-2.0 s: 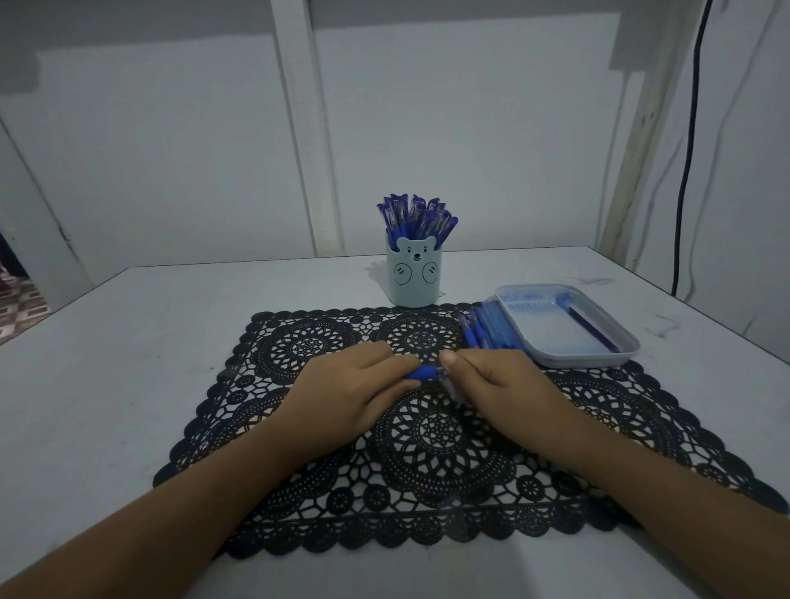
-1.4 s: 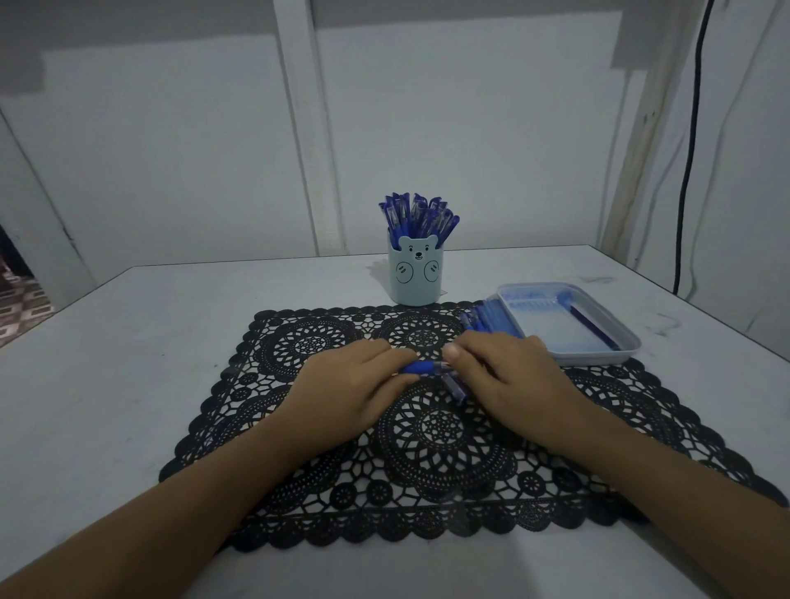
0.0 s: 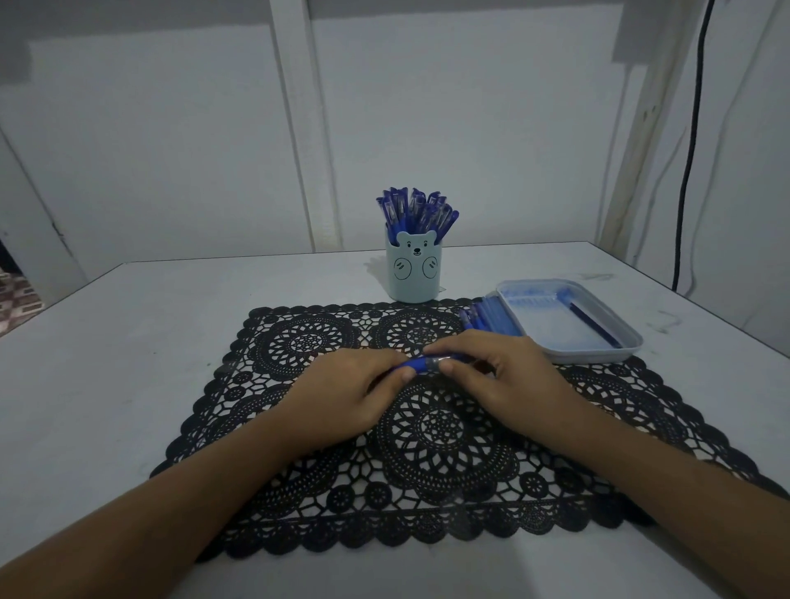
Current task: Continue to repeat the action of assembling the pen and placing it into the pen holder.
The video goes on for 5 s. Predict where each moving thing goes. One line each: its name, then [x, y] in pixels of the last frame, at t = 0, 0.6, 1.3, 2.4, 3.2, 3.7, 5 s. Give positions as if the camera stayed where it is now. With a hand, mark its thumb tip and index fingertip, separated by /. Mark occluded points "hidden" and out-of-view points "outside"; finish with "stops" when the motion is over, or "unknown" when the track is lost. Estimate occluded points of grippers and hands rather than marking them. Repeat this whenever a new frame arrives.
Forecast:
blue gel pen: [407, 366] [374, 263] [407, 198] hidden hidden hidden hidden
blue pen cap: [447, 362] [392, 242] [407, 160] hidden hidden hidden hidden
blue gel pen: [476, 330] [476, 330] [476, 330] [476, 330] [465, 327] [391, 315] [429, 368]
blue pen cap: hidden hidden hidden hidden [449, 294] [418, 256] hidden
left hand: [413, 368]/[417, 366] [384, 267]/[381, 249] [407, 175]/[406, 142] [407, 344]/[412, 330] [419, 327]/[419, 331] [405, 282]/[414, 282] [443, 371]/[450, 368]
right hand: [435, 358]/[417, 344] [453, 355]/[449, 324] [458, 360]/[442, 335] [455, 355]/[499, 356] [458, 341]/[477, 357] [461, 329]/[452, 323] [440, 372]/[450, 382]

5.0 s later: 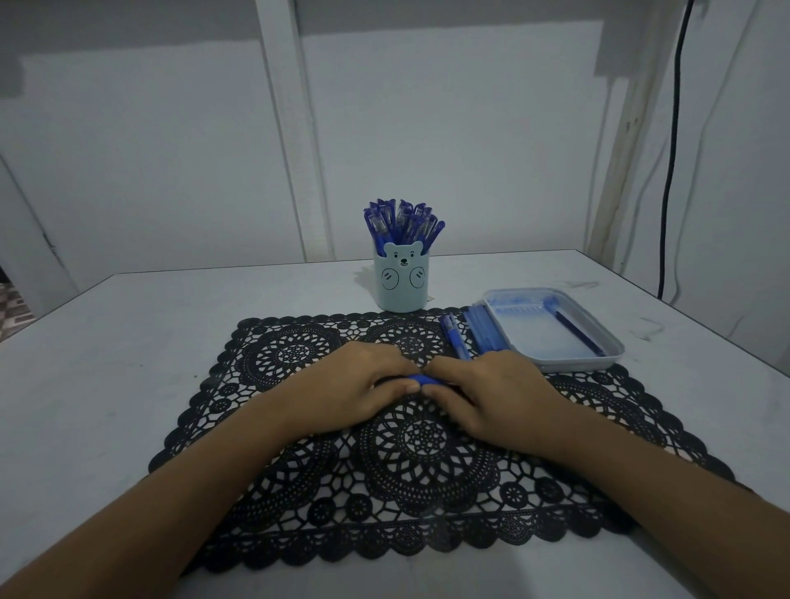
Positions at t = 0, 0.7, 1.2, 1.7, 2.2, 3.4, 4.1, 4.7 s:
blue gel pen: [410, 379] [411, 377] [376, 356] [406, 361] [403, 366] [393, 371] [375, 358] [361, 345]
blue pen cap: hidden hidden [434, 388] [444, 400] stops
clear pen tip cone: hidden hidden [418, 350] [449, 355] [445, 362] [448, 364] hidden hidden
left hand: [425, 382]/[434, 378] [425, 380]/[431, 374] [390, 358]/[393, 348] [417, 362]/[425, 352] [413, 362]/[430, 364] [408, 368]/[420, 361] [387, 356]/[400, 350] [376, 345]/[382, 337]
right hand: [421, 383]/[433, 392] [424, 381]/[422, 381] [422, 392]/[404, 363] [445, 339]/[454, 381] [443, 359]/[441, 373] [441, 363]/[438, 362] [422, 391]/[409, 373] [509, 305]/[502, 305]

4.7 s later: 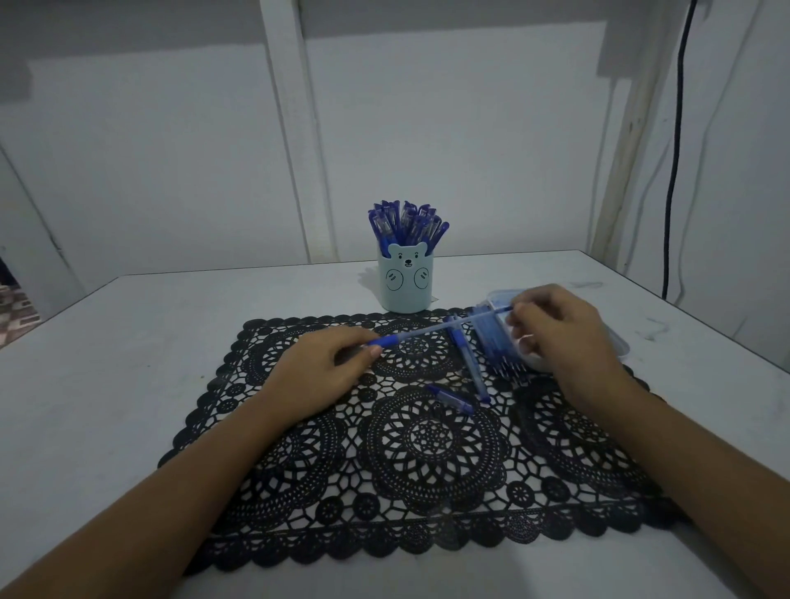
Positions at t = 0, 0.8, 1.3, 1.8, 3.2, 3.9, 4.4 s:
blue gel pen: [368, 345] [373, 351] [375, 355] [375, 356] [372, 342] [399, 362] [408, 363]
full blue ink refill: hidden hidden [572, 322] [560, 329] [454, 331] [447, 359] [450, 357]
left hand: [382, 346]/[387, 338] [385, 354]/[389, 344] [387, 357]/[392, 346] [387, 358]/[394, 348] [381, 342]/[390, 333] [406, 366]/[414, 356] [419, 366]/[428, 352]
right hand: [514, 305]/[507, 305] [499, 327]/[492, 318] [589, 328]/[588, 327] [568, 338]/[581, 332] [493, 333]/[483, 335] [475, 354]/[463, 353] [459, 354]/[452, 351]

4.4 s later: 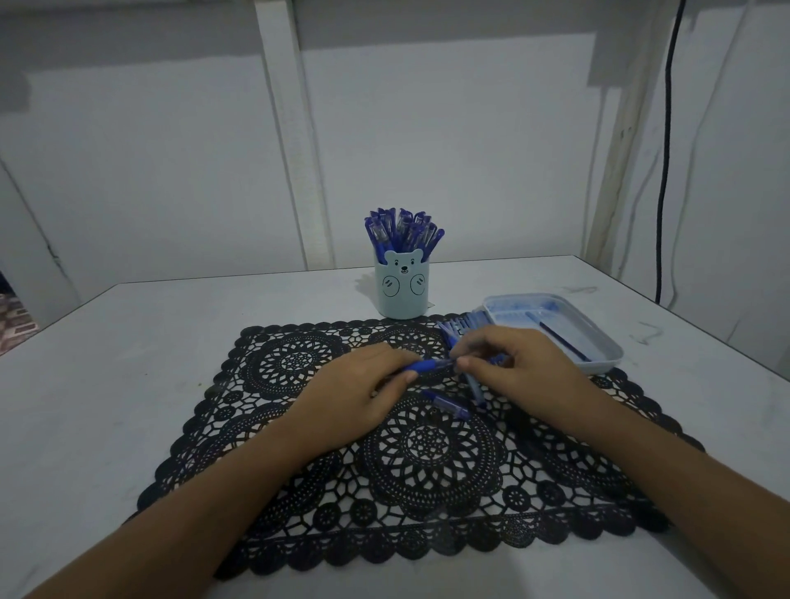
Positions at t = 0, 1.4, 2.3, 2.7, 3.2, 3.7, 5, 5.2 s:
blue gel pen: [405, 369] [404, 372] [407, 372] [412, 375] [401, 366] [390, 348] [415, 378] [405, 375]
blue pen cap: [446, 404] [446, 404] [446, 404] [446, 404] [438, 397] [450, 386] [451, 374] [456, 360]
clear pen tip cone: hidden hidden [451, 367] [448, 365] [444, 363] [418, 337] hidden hidden
left hand: [415, 372]/[425, 358] [414, 375]/[422, 360] [415, 377]/[422, 361] [416, 376]/[420, 364] [410, 370]/[412, 356] [402, 352]/[412, 324] [430, 380]/[439, 372] [438, 382]/[434, 357]
right hand: [455, 359]/[447, 357] [442, 359]/[438, 365] [439, 369]/[447, 373] [441, 366]/[448, 382] [428, 386]/[446, 377] [437, 385]/[437, 380] [435, 375]/[421, 362] [437, 361]/[438, 351]

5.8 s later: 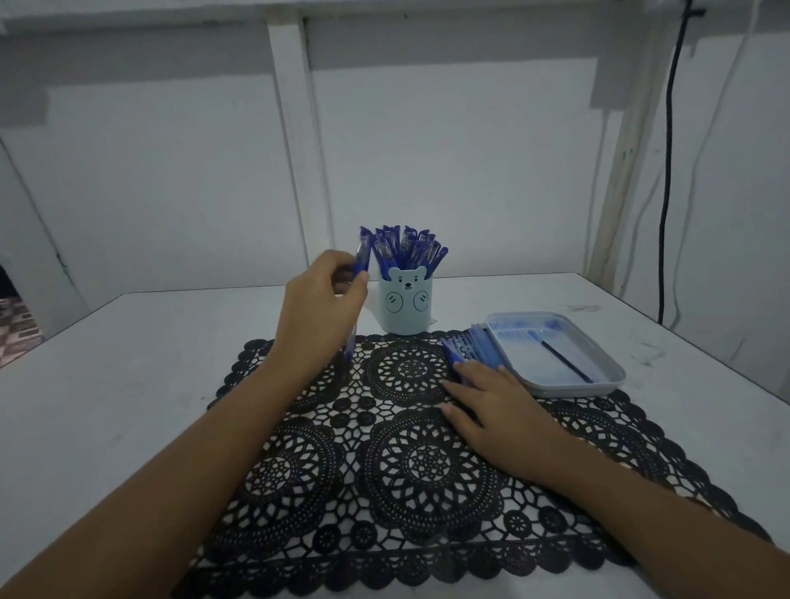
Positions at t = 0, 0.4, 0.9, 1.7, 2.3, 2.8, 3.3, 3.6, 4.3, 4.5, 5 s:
blue gel pen: [357, 291] [384, 167] [404, 232] hidden hidden hidden hidden hidden hidden hidden hidden
blue pen cap: [364, 247] [371, 121] [405, 199] hidden hidden hidden hidden hidden hidden hidden hidden
blue gel pen: [457, 358] [457, 358] [457, 358] [465, 375] [434, 363] [383, 344] [408, 411] [411, 415] [400, 393] [401, 393] [418, 399]
blue pen cap: [451, 348] [451, 348] [451, 348] [452, 352] [412, 335] [421, 311] [431, 338] [438, 357] [456, 407] [447, 415] [447, 415]
left hand: [363, 268]/[361, 256] [384, 147]/[375, 143] [402, 213]/[400, 172] [386, 327]/[391, 309] [415, 363]/[397, 401] [401, 337]/[402, 349] [419, 411]/[419, 406] [424, 416]/[424, 407] [413, 397]/[412, 388] [414, 394]/[414, 386] [416, 395]/[421, 395]
right hand: [438, 398]/[433, 367] [440, 396]/[432, 364] [447, 400]/[431, 366] [463, 413]/[482, 401] [443, 378]/[462, 399] [452, 363]/[446, 343] [428, 415]/[420, 406] [424, 423]/[439, 424] [439, 397]/[432, 369] [457, 360]/[448, 379] [433, 391]/[435, 401]

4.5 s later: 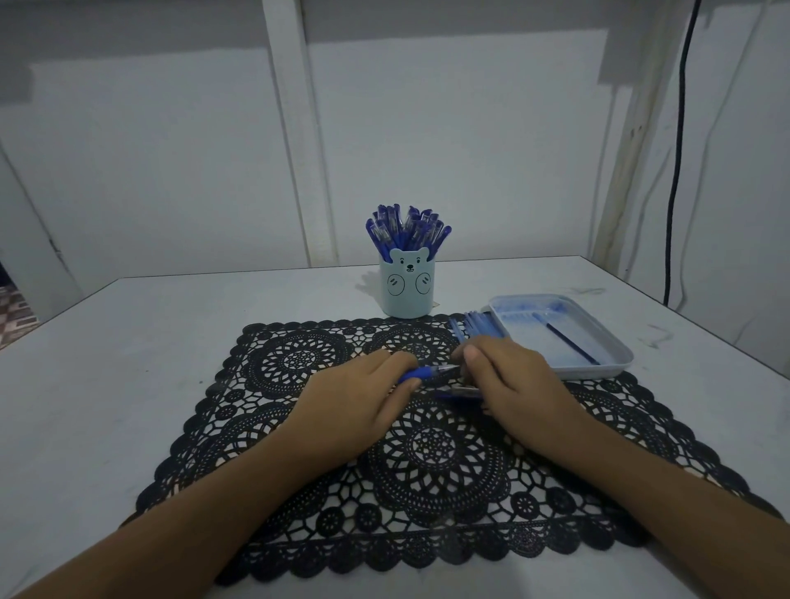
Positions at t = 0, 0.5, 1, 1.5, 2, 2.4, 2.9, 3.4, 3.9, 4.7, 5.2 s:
blue gel pen: [405, 375] [422, 381] [426, 383] [427, 385] [404, 366] [404, 364] [420, 380] [399, 363] [400, 367] [399, 371] [395, 361]
clear pen tip cone: [448, 369] [448, 374] [449, 378] [449, 383] [468, 360] hidden hidden hidden hidden hidden hidden
full blue ink refill: [569, 341] [569, 341] [569, 341] [569, 341] [569, 341] [569, 341] [569, 341] [569, 341] [569, 341] [551, 338] [474, 323]
left hand: [418, 377]/[417, 369] [420, 377]/[425, 377] [424, 382]/[425, 385] [425, 384]/[426, 386] [407, 361]/[411, 364] [406, 362]/[411, 363] [420, 376]/[426, 375] [405, 357]/[409, 359] [404, 359]/[408, 362] [407, 363]/[410, 364] [401, 358]/[410, 353]
right hand: [462, 341]/[453, 361] [437, 373]/[440, 383] [443, 363]/[450, 380] [443, 372]/[444, 382] [458, 363]/[452, 358] [436, 411]/[423, 403] [442, 371]/[435, 369] [535, 293]/[527, 297] [491, 350]/[494, 354] [584, 344]/[582, 343] [505, 321]/[506, 324]

